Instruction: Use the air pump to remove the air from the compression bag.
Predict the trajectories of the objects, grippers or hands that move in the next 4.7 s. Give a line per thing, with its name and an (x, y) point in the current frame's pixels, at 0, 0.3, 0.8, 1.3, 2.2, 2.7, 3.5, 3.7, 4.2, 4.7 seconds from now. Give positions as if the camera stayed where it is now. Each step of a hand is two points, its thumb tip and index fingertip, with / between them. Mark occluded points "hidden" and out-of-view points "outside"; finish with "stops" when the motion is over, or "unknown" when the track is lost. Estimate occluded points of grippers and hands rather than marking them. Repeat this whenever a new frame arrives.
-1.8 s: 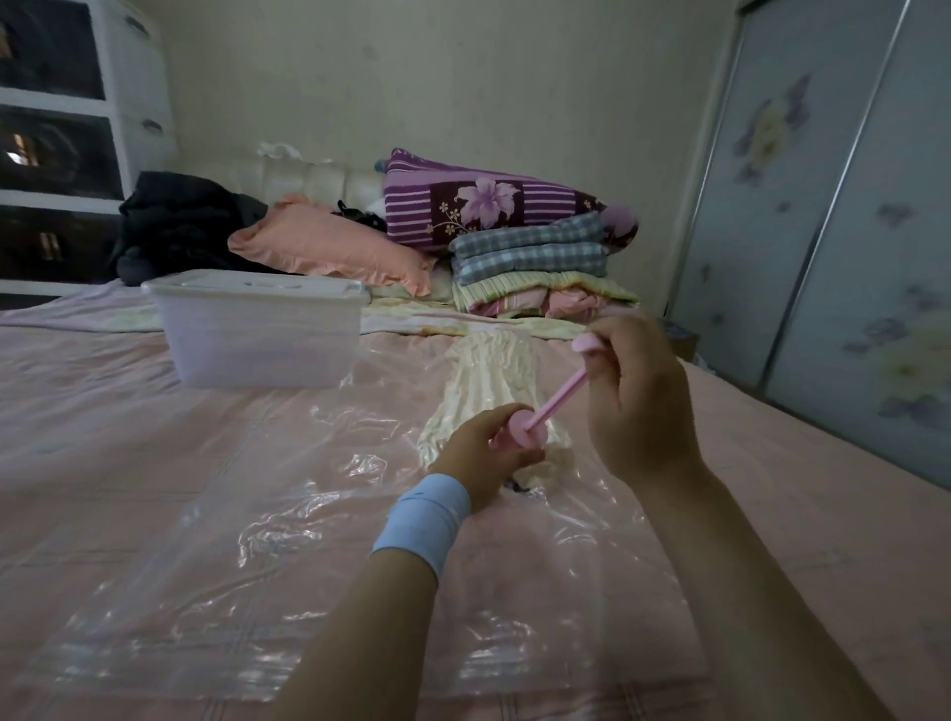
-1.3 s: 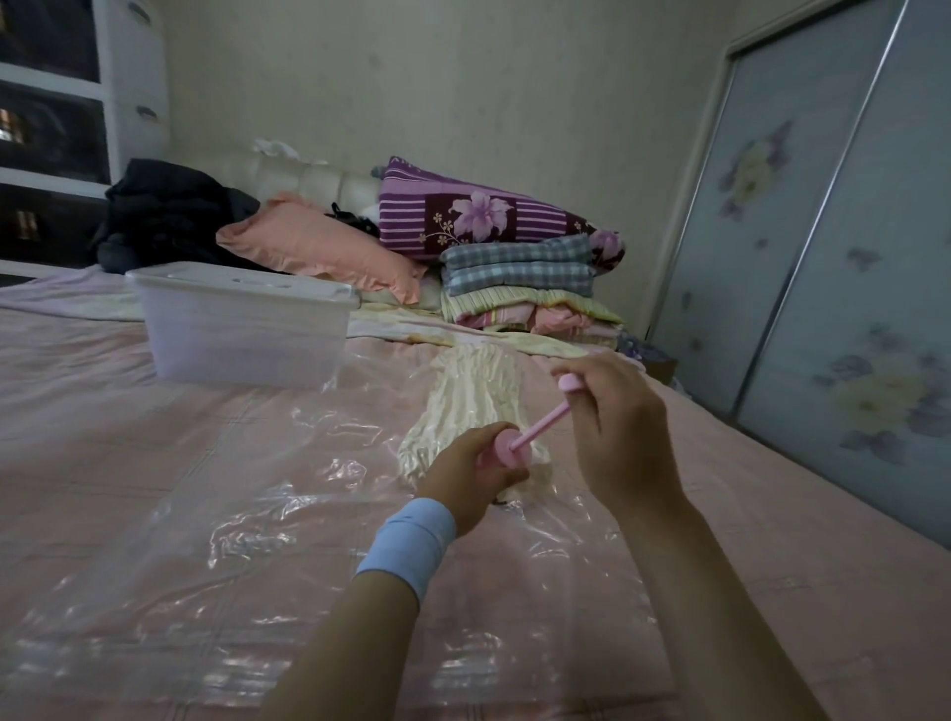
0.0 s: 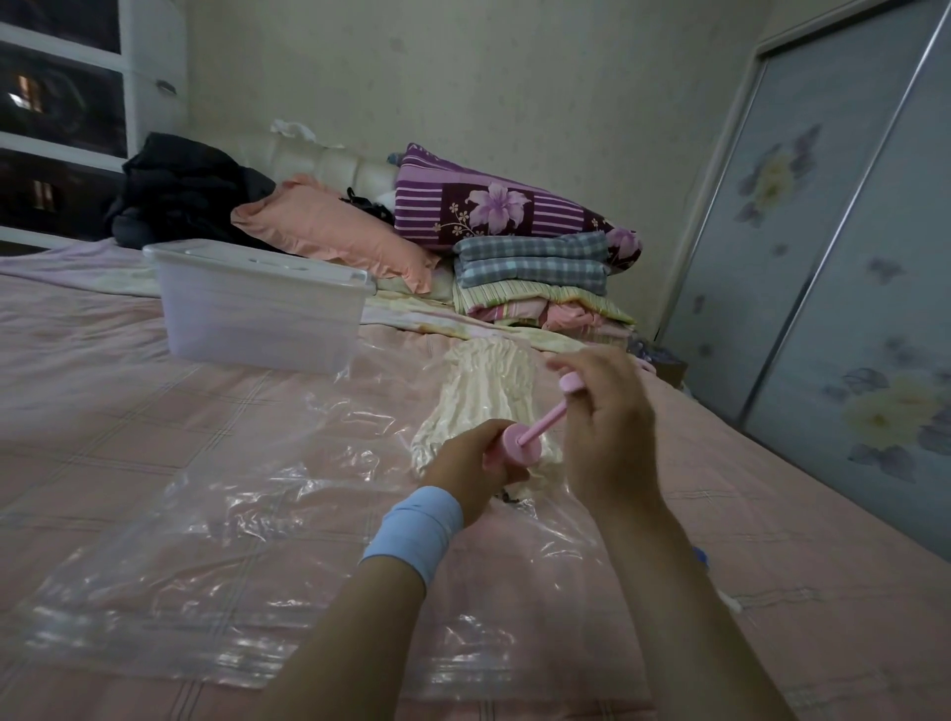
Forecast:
right hand: (577, 376)/(551, 365) (556, 404)/(532, 397) (535, 432)/(522, 428) (536, 440)/(517, 431) (602, 327)/(577, 314) (574, 373)/(551, 366) (613, 335)/(593, 323) (540, 432)/(522, 426) (587, 360)/(569, 344) (610, 337)/(592, 327)

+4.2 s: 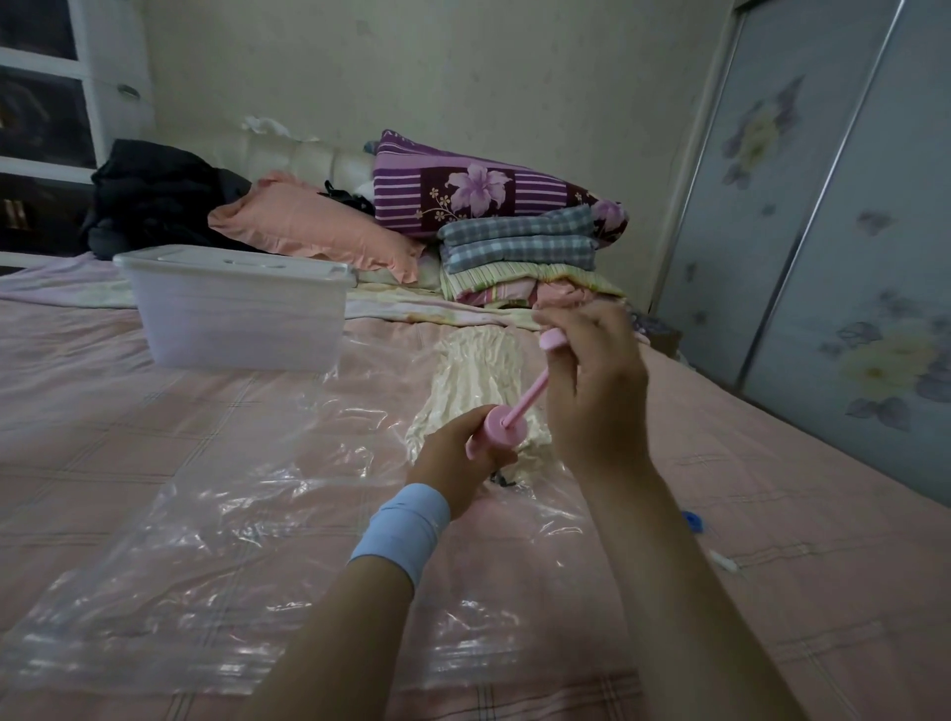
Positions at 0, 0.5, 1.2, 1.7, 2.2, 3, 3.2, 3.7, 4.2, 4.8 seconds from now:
pink hand air pump: (502, 430) (505, 430) (508, 436) (502, 434) (493, 448) (489, 446) (501, 432) (491, 450) (496, 443) (491, 437)
left hand: (514, 454)/(513, 412) (509, 457)/(513, 414) (512, 466)/(517, 426) (509, 462)/(513, 420) (498, 468)/(518, 457) (495, 462)/(516, 452) (508, 459)/(512, 420) (500, 467)/(516, 457) (507, 471)/(507, 424) (502, 467)/(503, 419)
right hand: (559, 333)/(541, 317) (575, 306)/(559, 298) (594, 316)/(570, 303) (544, 370)/(526, 362) (508, 433)/(496, 431) (505, 429)/(495, 430) (530, 368)/(513, 371) (507, 431)/(497, 435) (546, 335)/(526, 331) (558, 309)/(539, 302)

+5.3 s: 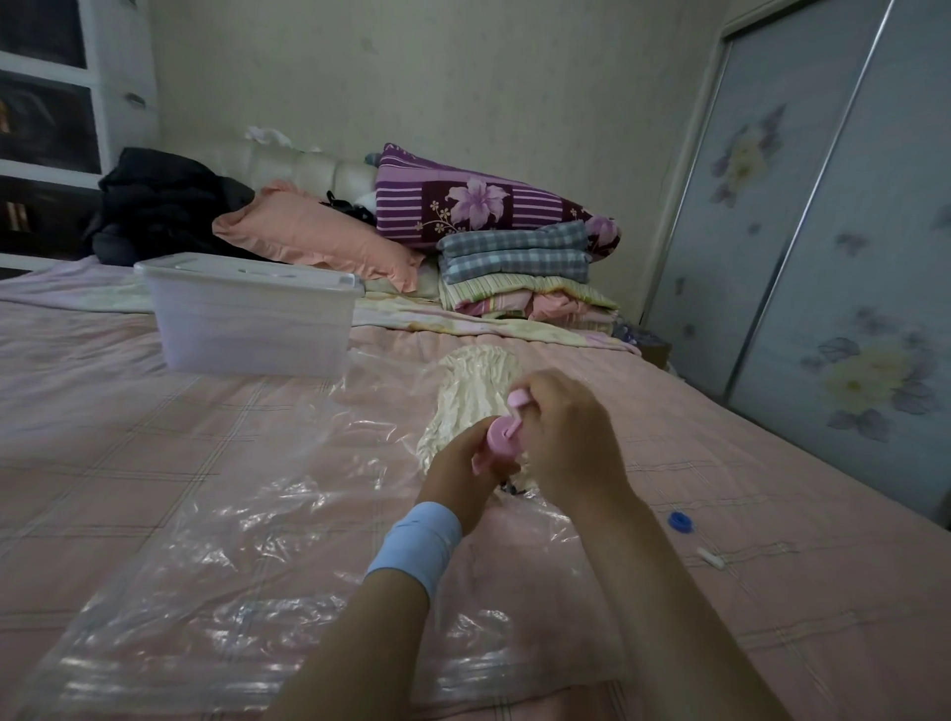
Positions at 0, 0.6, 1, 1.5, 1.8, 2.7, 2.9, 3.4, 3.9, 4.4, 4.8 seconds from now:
pink hand air pump: (502, 439) (494, 449) (491, 441) (492, 444) (489, 442) (461, 453) (455, 445) (451, 433) (449, 433) (458, 435) (451, 425)
left hand: (510, 463)/(516, 432) (501, 466)/(514, 456) (502, 469)/(502, 423) (496, 469)/(503, 433) (501, 469)/(501, 427) (469, 400)/(466, 397) (461, 391)/(455, 396) (443, 265)/(445, 263) (451, 385)/(459, 385) (465, 388)/(467, 392) (459, 328)/(454, 331)
right hand: (524, 392)/(511, 397) (507, 431)/(497, 432) (544, 321)/(526, 316) (514, 374)/(502, 375) (521, 350)/(502, 343) (438, 433)/(447, 423) (424, 436)/(441, 428) (422, 450)/(443, 411) (420, 447)/(441, 410) (426, 448)/(442, 413) (420, 444)/(444, 404)

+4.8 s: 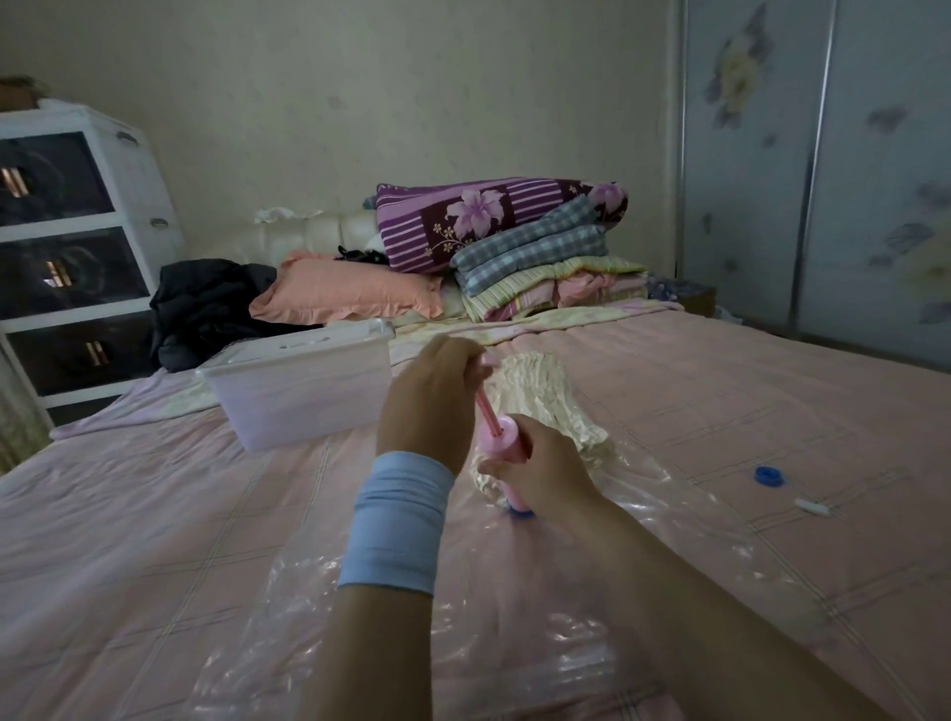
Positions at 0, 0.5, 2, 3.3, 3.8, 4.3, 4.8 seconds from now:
pink hand air pump: (501, 444) (519, 462) (527, 467) (529, 446) (528, 465) (527, 457) (528, 452)
left hand: (480, 355)/(477, 357) (517, 422)/(514, 421) (539, 458)/(546, 438) (561, 467)/(540, 423) (550, 472)/(547, 456) (554, 477)/(542, 442) (561, 472)/(544, 427)
right hand: (479, 468)/(491, 423) (493, 472)/(495, 436) (519, 419)/(519, 410) (536, 318)/(523, 320) (530, 440)/(523, 443) (516, 389)/(496, 375) (525, 351)/(512, 356)

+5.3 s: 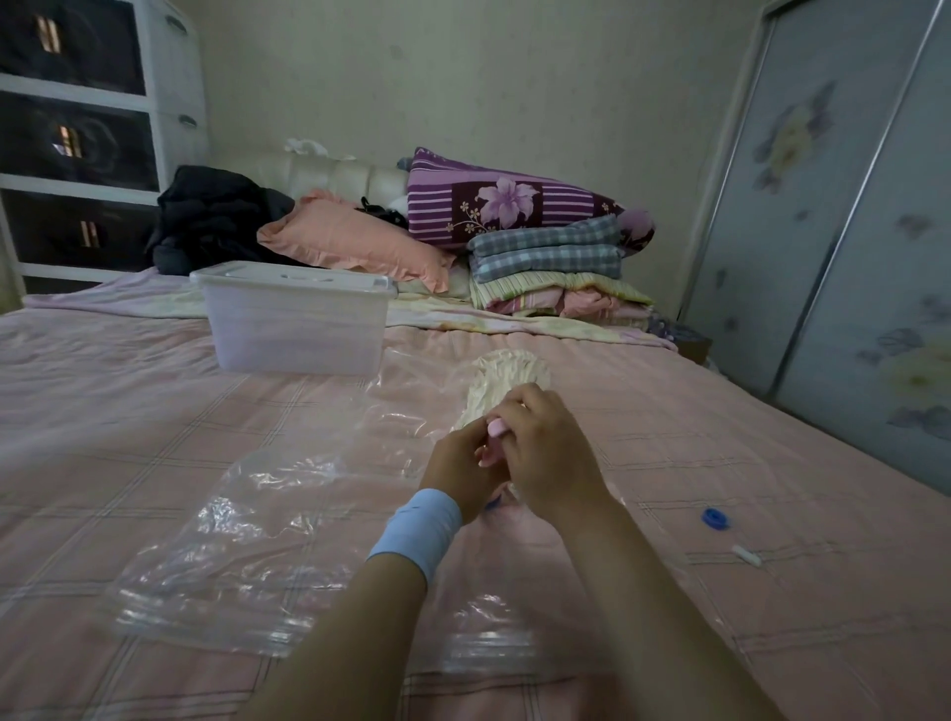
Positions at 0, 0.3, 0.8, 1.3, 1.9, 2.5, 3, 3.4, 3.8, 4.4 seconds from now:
pink hand air pump: (493, 446) (508, 437) (506, 448) (532, 449) (528, 443) (520, 443) (524, 447) (525, 446) stops
left hand: (505, 458)/(514, 446) (528, 464)/(524, 420) (523, 463)/(529, 450) (545, 477)/(548, 437) (541, 471)/(547, 430) (529, 461)/(540, 427) (520, 475)/(530, 445) (519, 482)/(531, 448) (514, 476)/(519, 457) (520, 477)/(514, 434)
right hand: (503, 427)/(495, 432) (538, 336)/(526, 337) (518, 426)/(511, 423) (589, 358)/(568, 349) (594, 334)/(578, 329) (512, 440)/(509, 388) (495, 456)/(527, 426) (494, 465)/(531, 422) (501, 463)/(527, 422) (491, 463)/(524, 422)

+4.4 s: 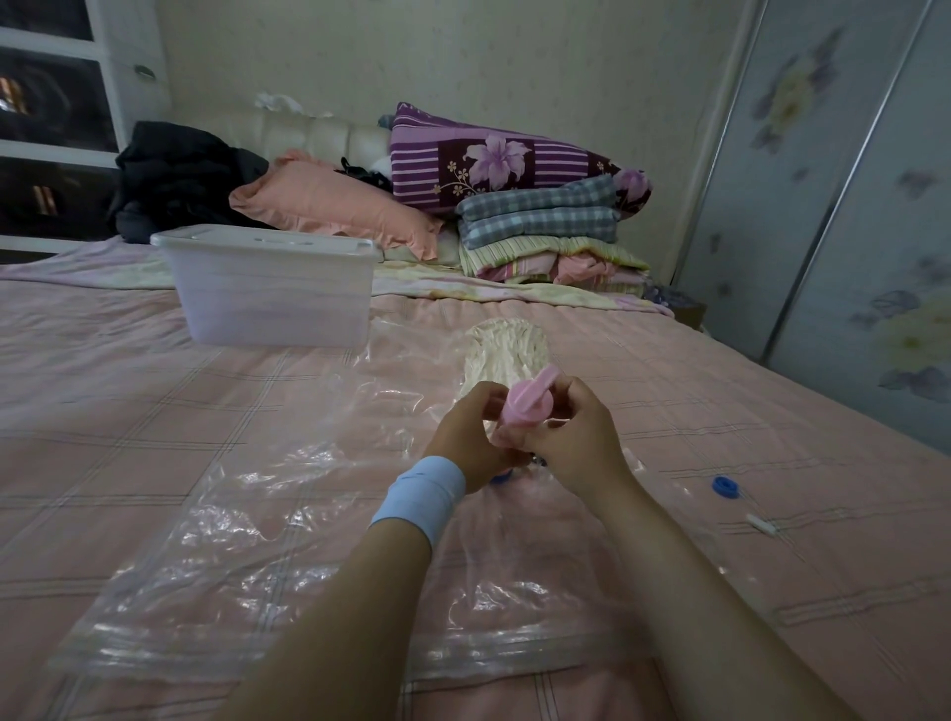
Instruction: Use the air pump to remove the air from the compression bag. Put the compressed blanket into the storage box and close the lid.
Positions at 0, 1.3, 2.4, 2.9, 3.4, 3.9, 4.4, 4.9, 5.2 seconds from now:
pink hand air pump: (522, 412) (520, 409) (670, 393) (677, 450) (671, 445) stops
blue valve cap: (725, 486) (725, 486) hidden (742, 484) (582, 432) (487, 459) (538, 432) (547, 422) (554, 427)
clear compression bag with cream blanket: (447, 410) (447, 410) (447, 410) (447, 410) (447, 410) (494, 431) (496, 446) (505, 443) (496, 452)
left hand: (524, 450)/(517, 404) (516, 447)/(520, 408) (682, 425)/(679, 392) (687, 455)/(673, 430) (509, 428)/(513, 404) (485, 481)/(469, 405) (467, 484)/(465, 426) (489, 465)/(491, 415) (481, 480)/(498, 430)
right hand: (494, 436)/(528, 390) (507, 426)/(521, 397) (688, 417)/(692, 402) (724, 495)/(702, 472) (561, 445)/(561, 424) (496, 470)/(484, 440) (538, 437)/(533, 426) (536, 425)/(544, 413) (542, 433)/(547, 422)

